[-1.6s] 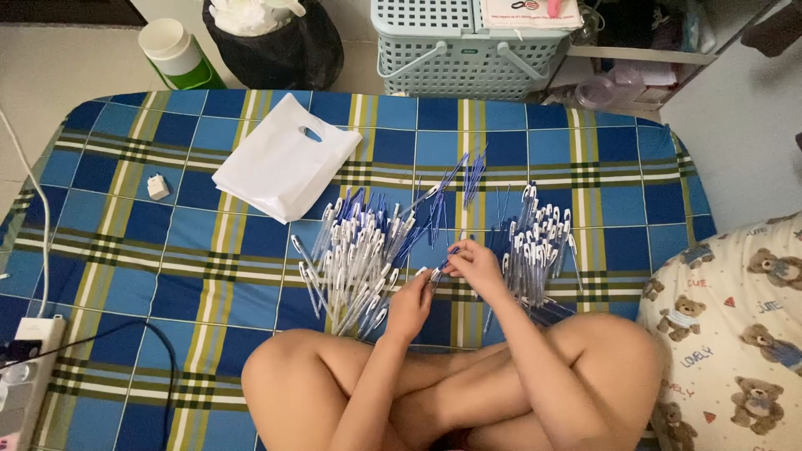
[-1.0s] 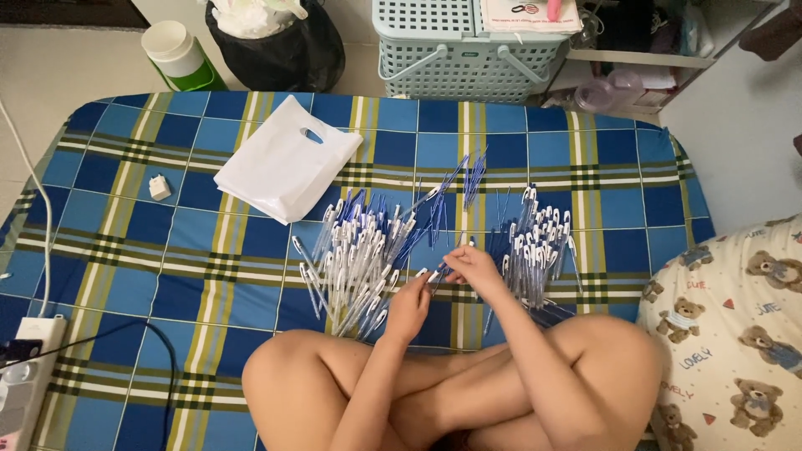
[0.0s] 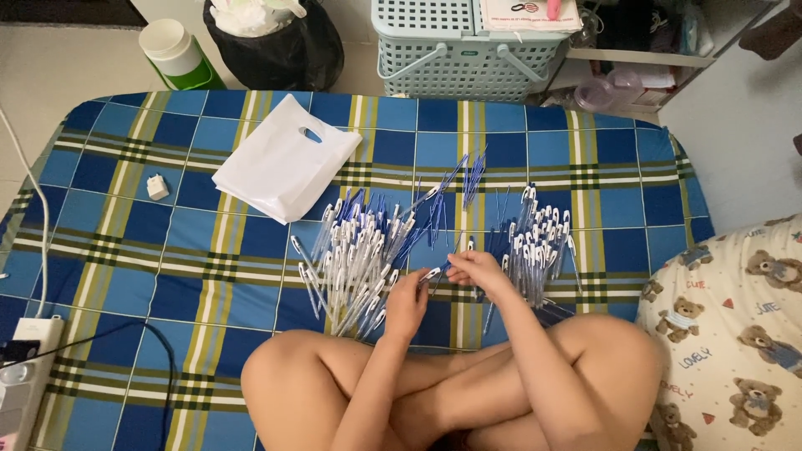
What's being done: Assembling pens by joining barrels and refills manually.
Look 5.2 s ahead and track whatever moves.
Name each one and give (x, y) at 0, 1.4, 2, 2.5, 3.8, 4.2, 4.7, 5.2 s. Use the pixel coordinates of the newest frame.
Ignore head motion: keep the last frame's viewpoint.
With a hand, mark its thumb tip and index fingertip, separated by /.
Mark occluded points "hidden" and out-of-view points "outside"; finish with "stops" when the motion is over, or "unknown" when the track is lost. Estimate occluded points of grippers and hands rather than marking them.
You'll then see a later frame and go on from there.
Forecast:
clear pen barrel with white clip: (429, 277) (429, 276) (452, 263) (509, 241) hidden hidden hidden hidden
thin blue pen refill: (445, 266) (434, 274) (452, 263) (509, 241) hidden hidden hidden hidden
left hand: (425, 282)/(427, 267) (424, 281)/(428, 268) (438, 291)/(432, 269) (389, 287)/(388, 285) (413, 285)/(416, 275) (418, 288)/(422, 276) (420, 288)/(423, 275) (415, 283)/(416, 270)
right hand: (447, 254)/(450, 262) (438, 265)/(437, 272) (458, 251)/(454, 236) (498, 233)/(505, 219) (444, 245)/(443, 246) (451, 245)/(452, 248) (443, 248)/(444, 250) (438, 245)/(437, 253)

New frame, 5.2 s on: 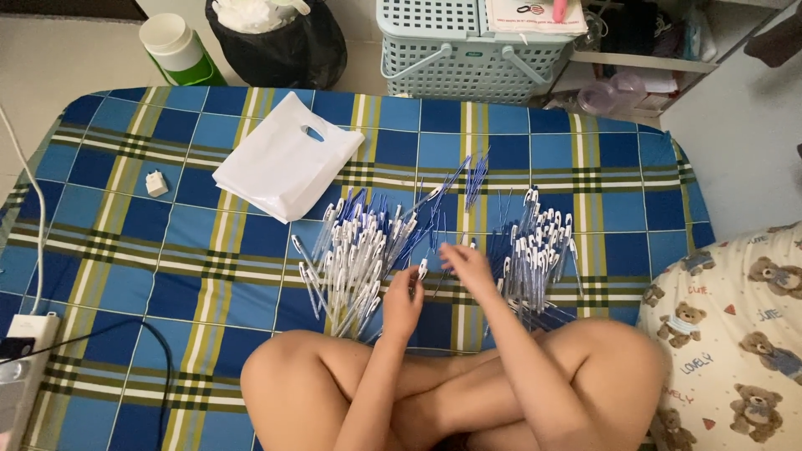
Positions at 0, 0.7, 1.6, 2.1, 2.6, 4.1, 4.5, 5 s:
clear pen barrel with white clip: (421, 272) (424, 275) (425, 275) (423, 276) (426, 278) (454, 259) (544, 238) hidden
thin blue pen refill: (445, 258) (462, 253) (446, 253) (437, 261) (431, 273) (454, 259) (544, 238) hidden
right hand: (442, 244)/(440, 251) (459, 261)/(465, 264) (438, 254)/(440, 247) (436, 256)/(437, 255) (432, 265)/(432, 268) (456, 239)/(457, 227) (536, 244)/(541, 231) (446, 236)/(449, 235)

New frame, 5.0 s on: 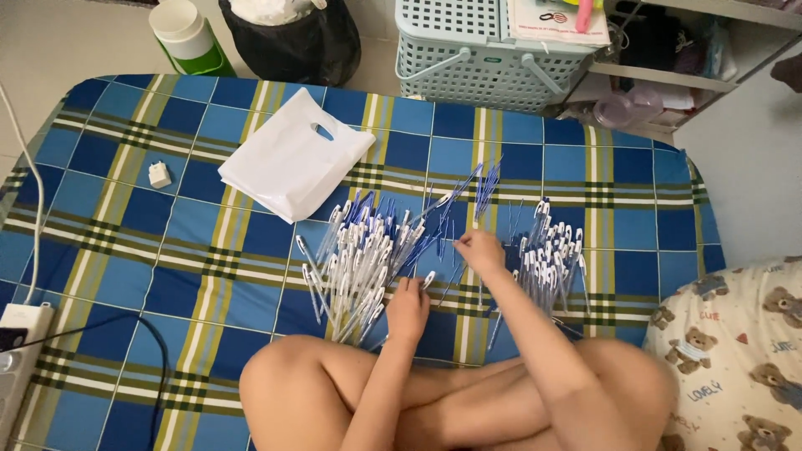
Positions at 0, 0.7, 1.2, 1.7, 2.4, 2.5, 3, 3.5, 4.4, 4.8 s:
thin blue pen refill: hidden (494, 219) (494, 244) (442, 292) (463, 266) (462, 267) (456, 267) (447, 274) (464, 265) (442, 268)
left hand: (423, 291)/(423, 283) (425, 290)/(426, 282) (430, 292)/(429, 283) (438, 290)/(437, 293) (429, 284)/(430, 287) (429, 284)/(430, 286) (429, 282)/(430, 284) (428, 281)/(430, 282) (441, 290)/(448, 289) (440, 290)/(444, 285)
right hand: (454, 244)/(457, 243) (492, 232)/(497, 229) (497, 247)/(497, 247) (446, 301)/(443, 299) (461, 266)/(451, 262) (460, 265)/(450, 263) (456, 266)/(445, 266) (441, 270)/(438, 270) (451, 266)/(458, 251) (444, 270)/(438, 269)

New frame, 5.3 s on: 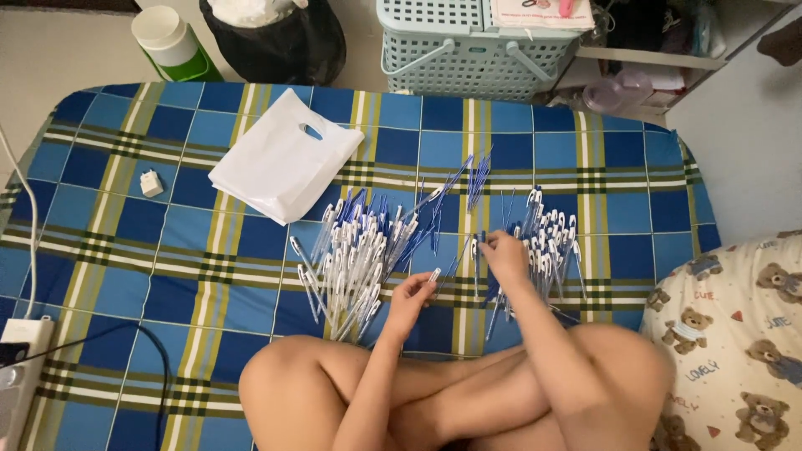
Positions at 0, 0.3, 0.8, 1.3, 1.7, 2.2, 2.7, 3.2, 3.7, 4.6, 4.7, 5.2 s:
clear pen barrel with white clip: (431, 279) (434, 280) (432, 281) (431, 282) (430, 279) (429, 277) (430, 275) (547, 242) hidden hidden hidden hidden
thin blue pen refill: (484, 243) (483, 243) (452, 260) (441, 273) (432, 277) (429, 277) (430, 275) (547, 242) hidden hidden hidden hidden
small bunch of blue pen refills: hidden hidden hidden hidden hidden hidden hidden hidden (473, 185) (475, 194) (475, 205) (482, 258)
left hand: (434, 281)/(435, 275) (434, 285)/(435, 276) (434, 286)/(434, 277) (438, 286)/(436, 276) (433, 282)/(433, 275) (431, 281)/(431, 273) (436, 280)/(426, 264) (435, 290)/(430, 279) (437, 292)/(432, 281) (429, 292)/(424, 287) (403, 291)/(397, 283) (381, 292)/(376, 284)
right hand: (477, 245)/(484, 240) (478, 252)/(485, 233) (447, 256)/(446, 248) (437, 263)/(445, 272) (435, 265)/(433, 266) (433, 265)/(428, 260) (432, 269)/(428, 254) (538, 241)/(548, 236) (475, 216)/(476, 215) (467, 218)/(476, 223) (466, 219)/(472, 224) (480, 259)/(478, 259)

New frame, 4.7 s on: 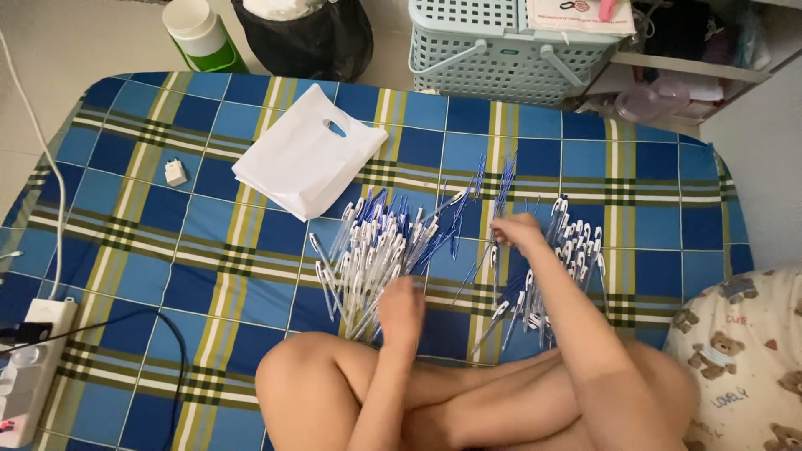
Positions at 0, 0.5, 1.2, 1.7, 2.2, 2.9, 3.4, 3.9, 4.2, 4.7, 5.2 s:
clear pen barrel with white clip: hidden (402, 280) (450, 290) (450, 290) (450, 288) (456, 287) (452, 292) (442, 287) (437, 282) (440, 287) (451, 291)
small bunch of blue pen refills: (499, 210) (505, 267) (486, 264) (483, 266) (472, 268) (482, 264) (478, 269) (470, 279) (472, 284) stops
left hand: (420, 293)/(414, 286) (398, 293)/(393, 285) (444, 299)/(444, 294) (445, 300)/(445, 293) (446, 298)/(447, 291) (454, 297)/(456, 289) (454, 295)/(458, 286) (442, 283)/(449, 275) (438, 282)/(440, 275) (442, 289)/(441, 283) (455, 300)/(454, 291)
right hand: (489, 224)/(494, 229) (503, 267)/(500, 267) (479, 265)/(480, 268) (473, 273)/(474, 273) (465, 279)/(470, 269) (467, 273)/(466, 271) (465, 276)/(463, 273) (463, 289)/(463, 281) (464, 295)/(473, 279) (509, 275)/(518, 287) (499, 268)/(504, 274)

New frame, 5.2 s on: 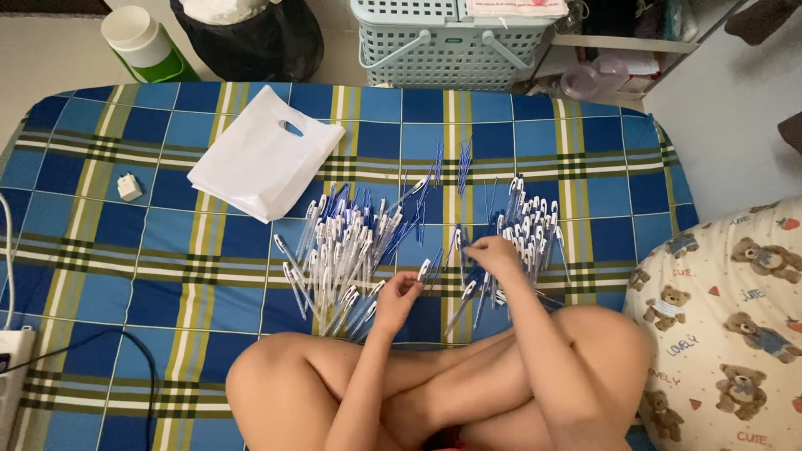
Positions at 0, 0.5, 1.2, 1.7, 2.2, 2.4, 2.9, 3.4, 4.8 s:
clear pen barrel with white clip: (420, 276) (405, 268) (413, 271) (417, 274) (417, 273) (421, 270) (420, 271) hidden hidden
thin blue pen refill: (465, 249) (436, 249) (426, 260) (437, 248) (433, 254) (428, 259) (420, 271) hidden hidden
left hand: (424, 284)/(422, 276) (405, 274)/(411, 271) (422, 277)/(424, 280) (425, 278)/(427, 284) (423, 277)/(420, 269) (423, 277)/(422, 275) (424, 278)/(424, 274) (418, 275)/(415, 267) (411, 292)/(409, 273)
right hand: (462, 249)/(468, 254) (439, 259)/(436, 260) (421, 266)/(421, 262) (433, 244)/(432, 238) (430, 246)/(433, 245) (432, 251)/(430, 246) (426, 258)/(426, 256) (479, 221)/(480, 209) (434, 276)/(439, 260)

